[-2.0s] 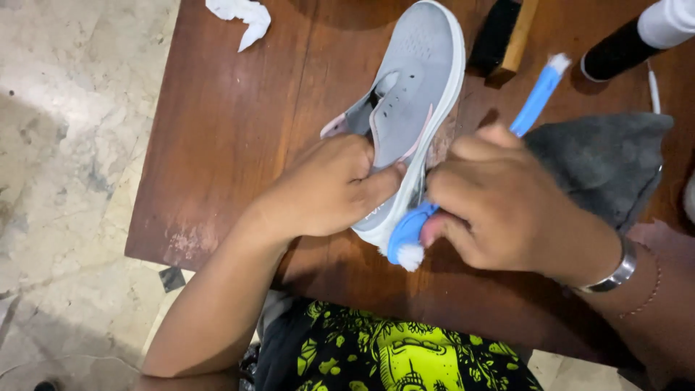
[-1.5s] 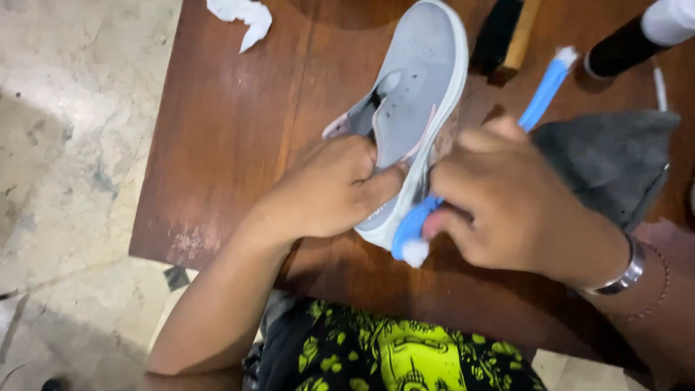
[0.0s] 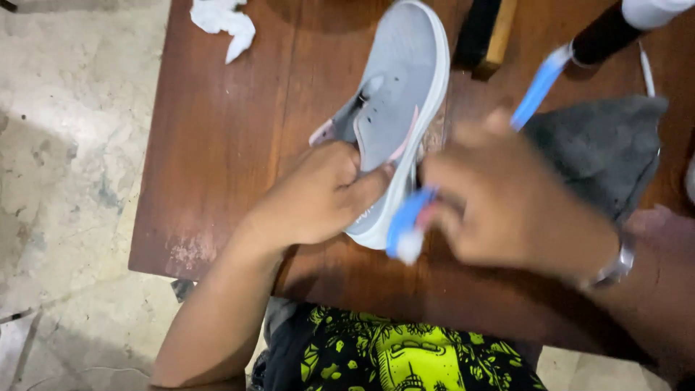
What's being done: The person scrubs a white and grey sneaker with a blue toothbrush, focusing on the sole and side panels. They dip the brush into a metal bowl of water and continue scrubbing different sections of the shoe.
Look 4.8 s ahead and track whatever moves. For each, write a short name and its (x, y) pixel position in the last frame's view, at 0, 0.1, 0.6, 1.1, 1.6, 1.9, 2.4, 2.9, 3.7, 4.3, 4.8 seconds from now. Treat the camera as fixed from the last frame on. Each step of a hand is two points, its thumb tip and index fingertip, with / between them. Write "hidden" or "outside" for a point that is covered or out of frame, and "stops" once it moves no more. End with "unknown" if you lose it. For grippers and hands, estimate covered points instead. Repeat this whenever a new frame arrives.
grey and white sneaker: (393, 115) (393, 111) (388, 110) (393, 109) (393, 109) (388, 113) (388, 113) (381, 116) (357, 42) (359, 62) (366, 69)
blue double-sided scrub brush: (415, 206) (421, 176) (416, 187) (414, 192) (409, 206) (416, 181) (411, 187) (391, 212) outside (498, 78) (506, 46)
left hand: (392, 163)/(365, 198) (394, 163)/(353, 199) (392, 166)/(365, 198) (395, 166)/(360, 201) (395, 168)/(361, 200) (395, 164)/(364, 202) (395, 169)/(368, 203) (388, 154)/(365, 185) (343, 209)/(323, 60) (378, 151)/(345, 187) (376, 139)/(334, 163)
right hand: (428, 187)/(432, 183) (428, 192)/(445, 179) (430, 191)/(445, 180) (419, 197)/(436, 186) (418, 200)/(443, 193) (422, 187)/(432, 176) (420, 189)/(433, 184) (406, 186)/(443, 189) (627, 21)/outside (537, 128)/(523, 113) (513, 112)/(509, 74)

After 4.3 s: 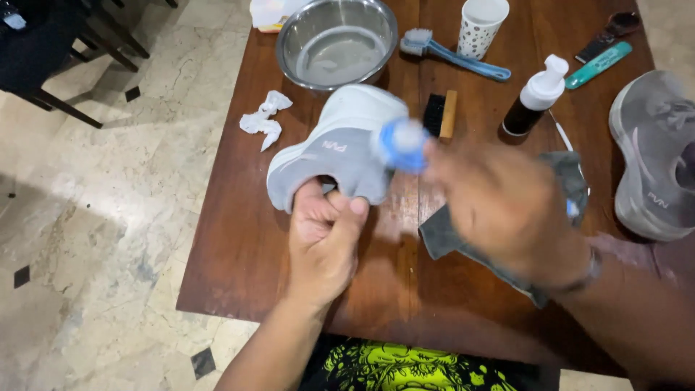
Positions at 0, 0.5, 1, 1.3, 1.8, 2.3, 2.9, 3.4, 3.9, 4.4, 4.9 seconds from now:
blue double-sided scrub brush: (410, 152) (414, 136) (398, 145) (382, 197) (384, 201) (379, 202) (413, 136) (411, 138) (400, 152) (394, 165) (393, 168)
left hand: (355, 198)/(336, 222) (357, 194)/(331, 211) (343, 192)/(327, 217) (342, 186)/(330, 217) (346, 186)/(336, 217) (342, 183)/(329, 217) (345, 181)/(340, 201) (346, 181)/(340, 192) (348, 176)/(342, 188) (349, 173)/(345, 165) (354, 177)/(359, 151)
right hand: (443, 176)/(423, 168) (431, 169)/(415, 150) (435, 166)/(410, 148) (424, 188)/(404, 166) (413, 194)/(404, 179) (418, 195)/(399, 177) (425, 170)/(425, 170) (425, 167)/(411, 152) (417, 176)/(418, 178) (417, 188)/(409, 183) (420, 195)/(404, 183)

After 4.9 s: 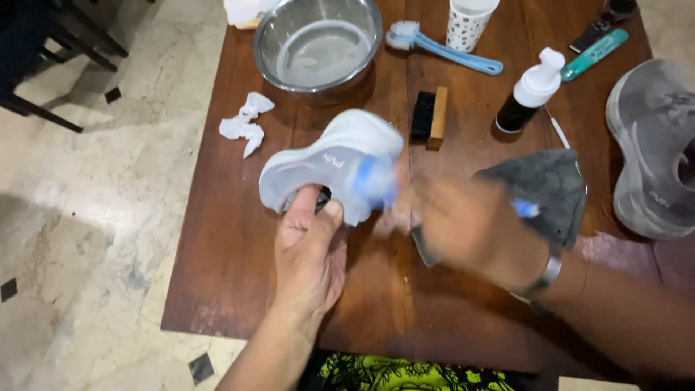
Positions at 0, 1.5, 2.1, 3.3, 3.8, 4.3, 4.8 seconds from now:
grey and white sneaker: (329, 165) (326, 176) (328, 168) (342, 180) (360, 215) (343, 225) (337, 225)
blue double-sided scrub brush: (382, 181) (374, 198) (407, 142) (431, 108) (397, 163) stops
left hand: (341, 192)/(345, 163) (345, 209)/(337, 168) (339, 206)/(341, 163) (325, 232)/(313, 196) (361, 281)/(372, 248) (349, 294)/(345, 284) (340, 270)/(335, 267)
right hand: (411, 210)/(394, 197) (395, 208)/(401, 208) (419, 190)/(438, 209) (437, 133)/(438, 136) (427, 184)/(399, 151) (416, 182)/(398, 150) (414, 180)/(396, 148)

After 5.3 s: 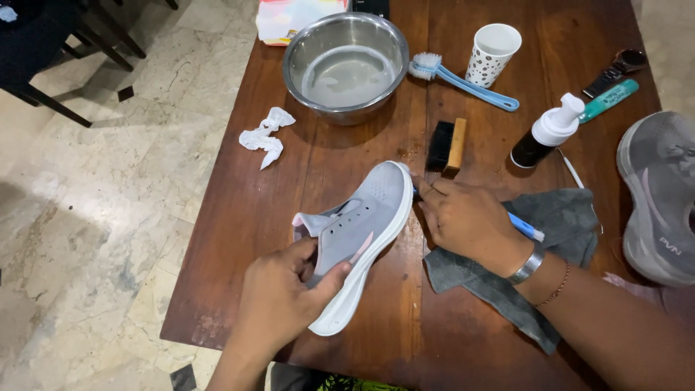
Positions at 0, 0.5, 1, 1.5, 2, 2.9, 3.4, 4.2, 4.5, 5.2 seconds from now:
grey and white sneaker: (358, 239) (352, 239) (337, 235) (335, 233) (335, 233) (339, 235) (336, 235) (349, 267) (353, 262) (381, 258)
blue double-sided scrub brush: (519, 224) (518, 224) (406, 182) (406, 183) (405, 182) (407, 182) (407, 182) (406, 180) (405, 181) (423, 160)
left hand: (346, 268)/(308, 282) (335, 266)/(330, 254) (295, 242)/(298, 269) (313, 256)/(306, 263) (321, 262)/(316, 233) (321, 269)/(316, 237) (320, 265)/(317, 258) (325, 325)/(354, 273) (342, 316)/(352, 255) (381, 306)/(381, 264)
right hand: (425, 206)/(412, 176) (425, 205)/(412, 175) (418, 201)/(412, 180) (415, 203)/(413, 184) (418, 203)/(415, 185) (420, 204)/(414, 182) (420, 203)/(413, 179) (426, 205)/(411, 172) (426, 205)/(412, 173) (447, 186)/(427, 152)

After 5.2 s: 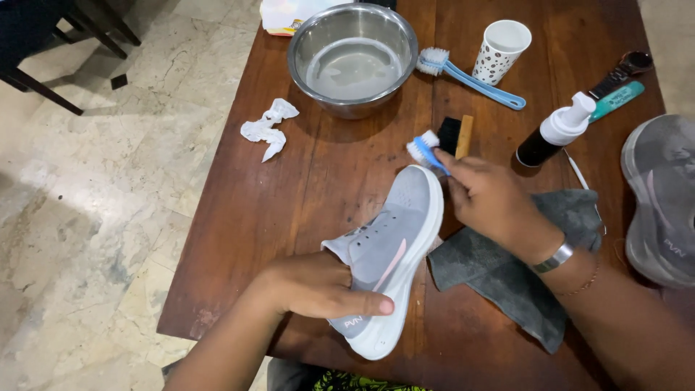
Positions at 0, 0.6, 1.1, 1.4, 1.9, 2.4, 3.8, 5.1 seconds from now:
grey and white sneaker: (389, 255) (382, 251) (372, 246) (371, 245) (364, 241) (364, 242) (354, 247) (350, 273)
blue double-sided scrub brush: (431, 156) (473, 131) (458, 161) (428, 226) (429, 198) (425, 196) (448, 170) (459, 203)
left hand: (391, 303)/(387, 261) (365, 288)/(380, 275) (347, 281)/(368, 267) (351, 281)/(361, 275) (339, 278)/(326, 278) (339, 280)/(338, 285) (339, 294)/(376, 251) (386, 315)/(390, 271)
right hand: (454, 183)/(435, 148) (484, 152)/(476, 137) (469, 173)/(471, 151) (469, 235)/(432, 212) (466, 206)/(430, 190) (452, 214)/(430, 210) (458, 185)/(449, 162) (476, 228)/(465, 202)

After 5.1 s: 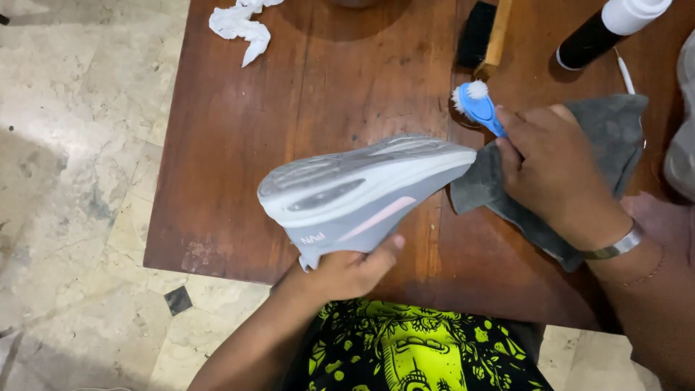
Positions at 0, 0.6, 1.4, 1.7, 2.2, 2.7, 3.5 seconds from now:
grey and white sneaker: (358, 198) (347, 195) (380, 179) (377, 177) (377, 174) (365, 184) (368, 193)
blue double-sided scrub brush: (485, 114) (488, 117) (417, 180) (457, 148) (450, 160) (434, 171) (471, 153)
left hand: (401, 241)/(404, 194) (347, 210)/(341, 177) (369, 209)/(380, 150) (367, 216)/(375, 154) (367, 212)/(386, 153) (371, 228)/(387, 176) (458, 313)/(432, 195)
right hand: (504, 143)/(494, 112) (500, 142)/(498, 111) (462, 222)/(443, 179) (467, 202)/(453, 159) (475, 215)/(470, 164) (468, 237)/(442, 179) (462, 183)/(461, 131)

